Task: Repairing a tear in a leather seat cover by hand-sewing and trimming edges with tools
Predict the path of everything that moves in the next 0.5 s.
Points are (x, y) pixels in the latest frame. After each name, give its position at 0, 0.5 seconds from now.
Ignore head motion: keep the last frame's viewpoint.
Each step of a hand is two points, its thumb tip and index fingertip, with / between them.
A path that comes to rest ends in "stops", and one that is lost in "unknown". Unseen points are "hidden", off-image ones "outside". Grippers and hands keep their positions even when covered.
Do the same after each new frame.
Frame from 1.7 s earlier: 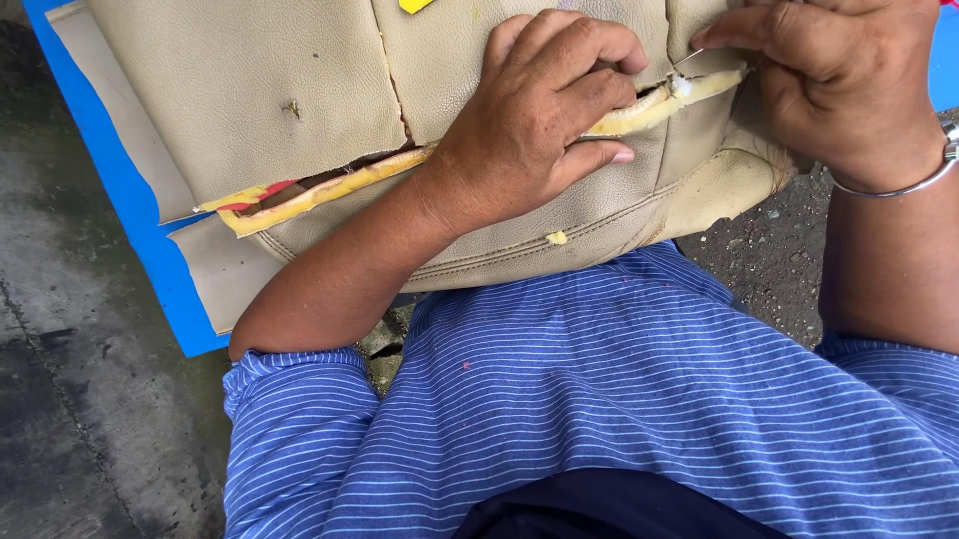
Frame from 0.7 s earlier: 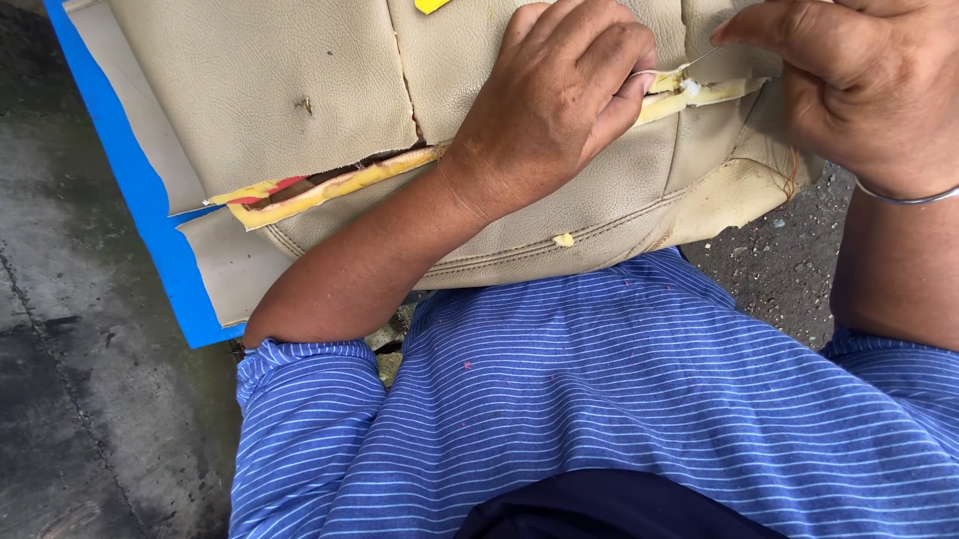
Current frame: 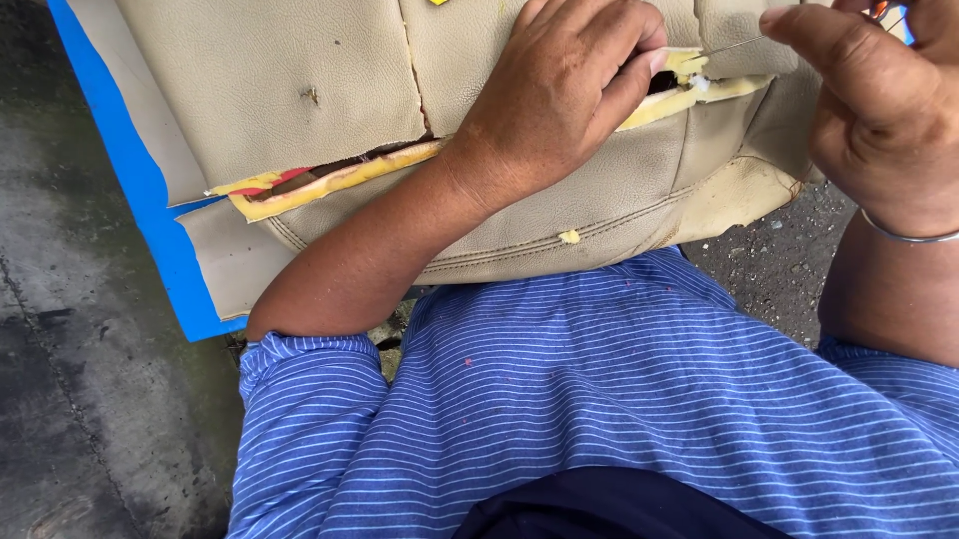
right hand: (864, 29)/(773, 7) (821, 14)/(744, 20)

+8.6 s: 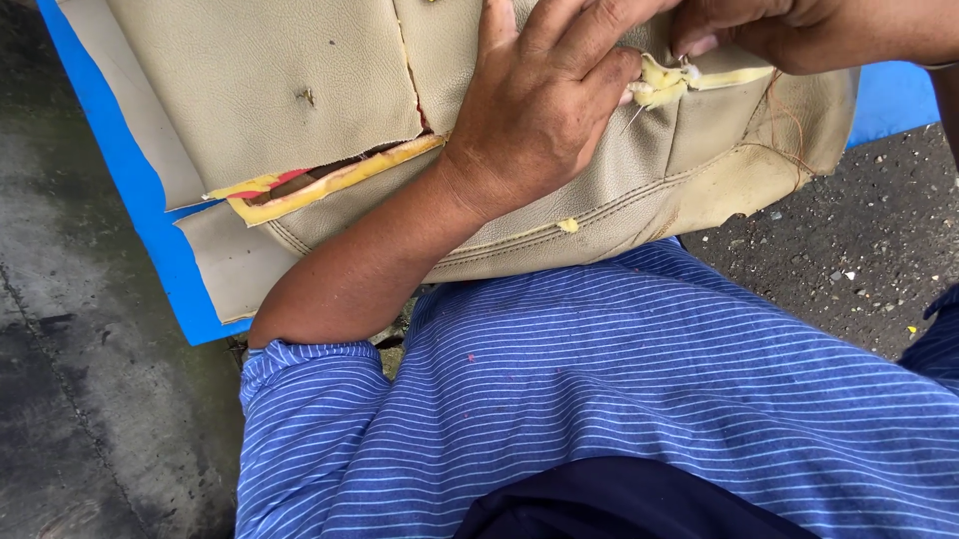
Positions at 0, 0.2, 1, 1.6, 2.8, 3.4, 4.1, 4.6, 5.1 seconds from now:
beige leather seat cover: (457, 114) (455, 114) (454, 117) (471, 105) (481, 95) (477, 103) (483, 89) (449, 94) (452, 97)
sewing needle with brown thread: hidden hidden (639, 120) (623, 127) (599, 133) (579, 146) (571, 350) hidden hidden
left hand: (629, 68)/(617, 79) (629, 70)/(619, 75) (625, 85)/(621, 72) (621, 69)/(630, 69) (629, 53)/(625, 59) (631, 58)/(624, 60) (646, 93)/(685, 94) (622, 81)/(634, 76) (630, 54)/(637, 28)

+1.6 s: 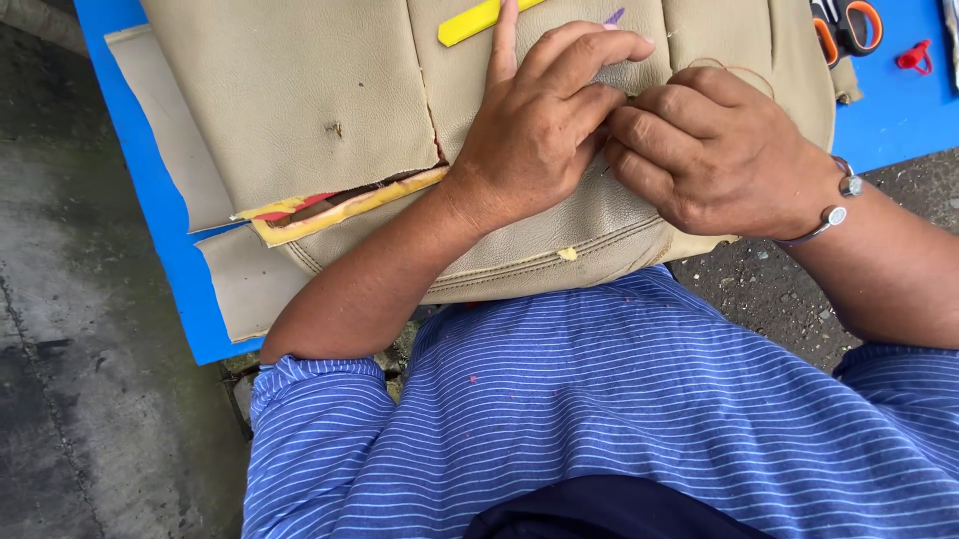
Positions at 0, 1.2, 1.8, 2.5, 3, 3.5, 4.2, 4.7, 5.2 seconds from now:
beige leather seat cover: (477, 144) (486, 136) (482, 143) (488, 130) (460, 133) (463, 135) (474, 139) (485, 134) (485, 130)
sewing needle with brown thread: (608, 165) (588, 169) (570, 180) (562, 340) hidden hidden (568, 243) (630, 169) (542, 331)
left hand: (606, 117)/(613, 117) (612, 104)/(609, 109) (614, 108)/(608, 109) (625, 135)/(658, 137) (605, 125)/(615, 121) (611, 104)/(616, 84) (605, 165)/(655, 61) (610, 159)/(661, 51) (615, 156)/(661, 46)
right hand: (615, 142)/(626, 143) (603, 142)/(600, 140) (593, 153)/(585, 150) (572, 329)/(564, 331) unknown

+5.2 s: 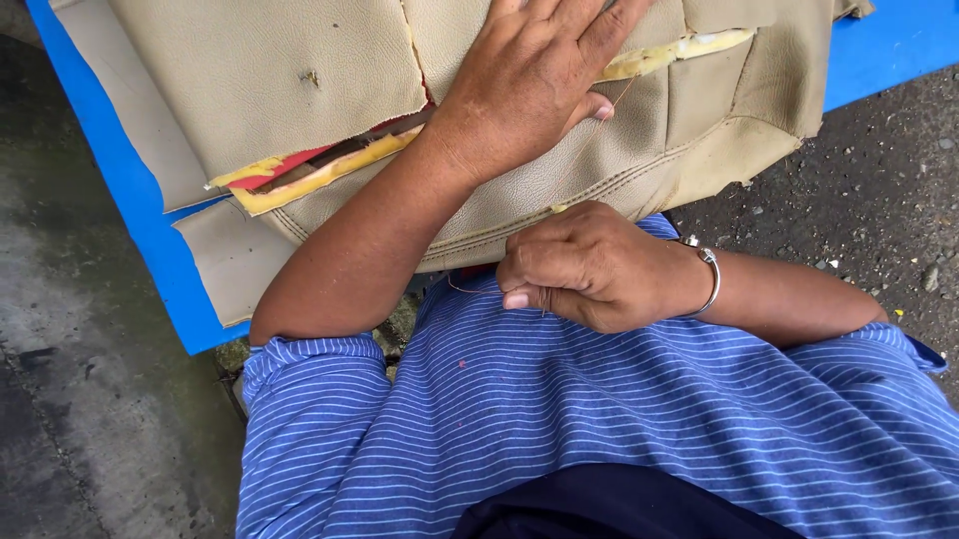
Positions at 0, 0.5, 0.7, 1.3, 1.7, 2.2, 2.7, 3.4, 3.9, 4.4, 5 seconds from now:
beige leather seat cover: (465, 97) (463, 97) (465, 96) (466, 98) (467, 104) (473, 102) (459, 105) (457, 114) (458, 114) (456, 114) (448, 116)
sewing needle with brown thread: (542, 305) (556, 327) (558, 341) (677, 230) (695, 35) (631, 67) (603, 53) hidden hidden (609, 45) (552, 112)
left hand: (604, 116)/outside (605, 122)/outside (605, 122)/outside (565, 73)/(563, 81) (570, 82)/(564, 74) (579, 109)/(548, 90) (577, 115)/(537, 110) (566, 112)/(548, 97) (566, 112)/(553, 91) (549, 102)/(546, 83) (543, 61)/(536, 58)
right hand: (509, 300)/(515, 294) (530, 335)/(526, 332) (532, 349)/(531, 343) (656, 259)/(607, 192) (732, 65)/(679, 50) (669, 38)/(659, 47) (644, 32)/(632, 37) (671, 11)/(640, 37) (621, 37)/(627, 51) (632, 18)/(623, 35) (575, 66)/(578, 89)

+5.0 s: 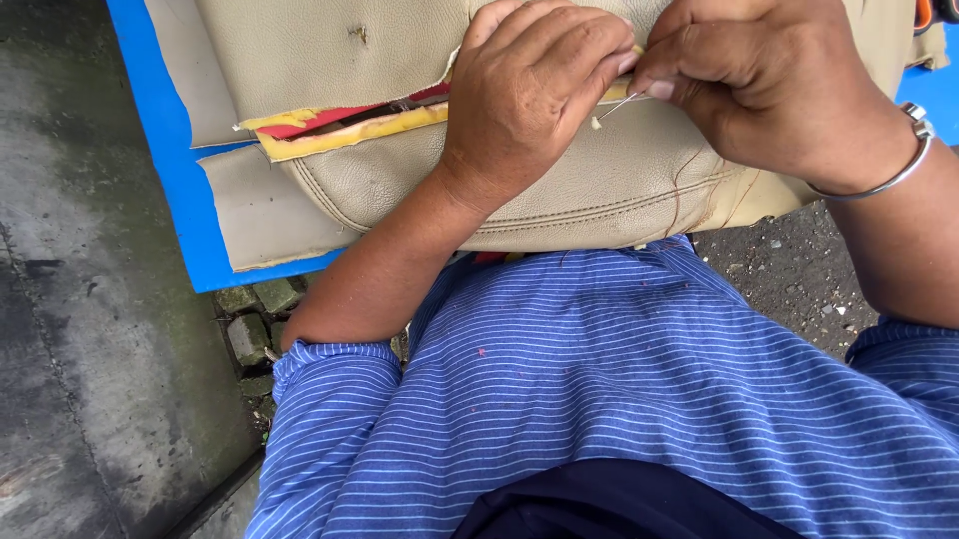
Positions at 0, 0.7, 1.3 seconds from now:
sewing needle with brown thread: (617, 105) (629, 79) (637, 58)
right hand: (652, 59)/(651, 84) (721, 16)/(717, 43) (703, 37)/(646, 42)

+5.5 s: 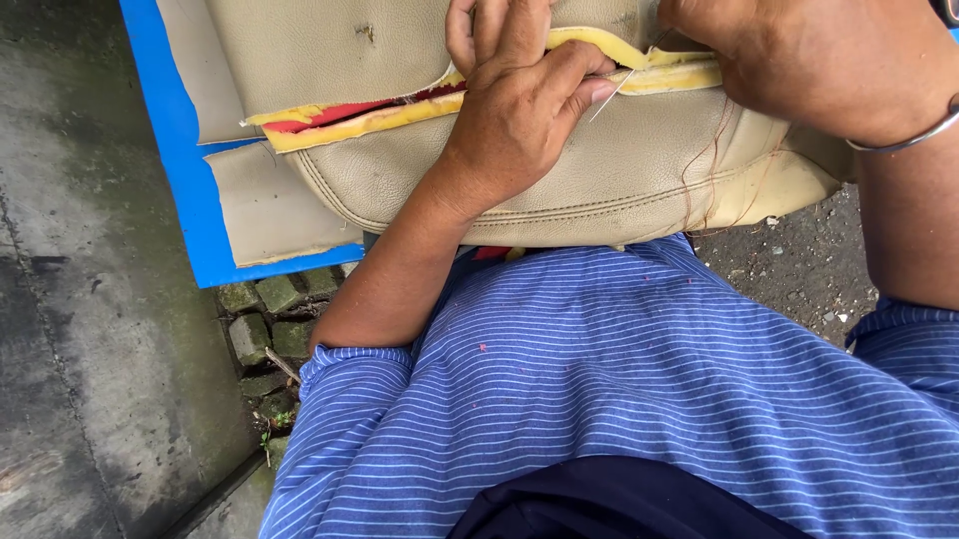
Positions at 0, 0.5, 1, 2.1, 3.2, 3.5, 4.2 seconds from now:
sewing needle with brown thread: (607, 99) (602, 115) (590, 130) (558, 316) (724, 419) (625, 254) (715, 186)
left hand: (612, 75)/(596, 76) (625, 86)/(594, 84) (602, 66)/(588, 74) (623, 79)/(591, 79) (631, 149)/(621, 151) (602, 159)/(602, 147) (525, 97)/(561, 47)

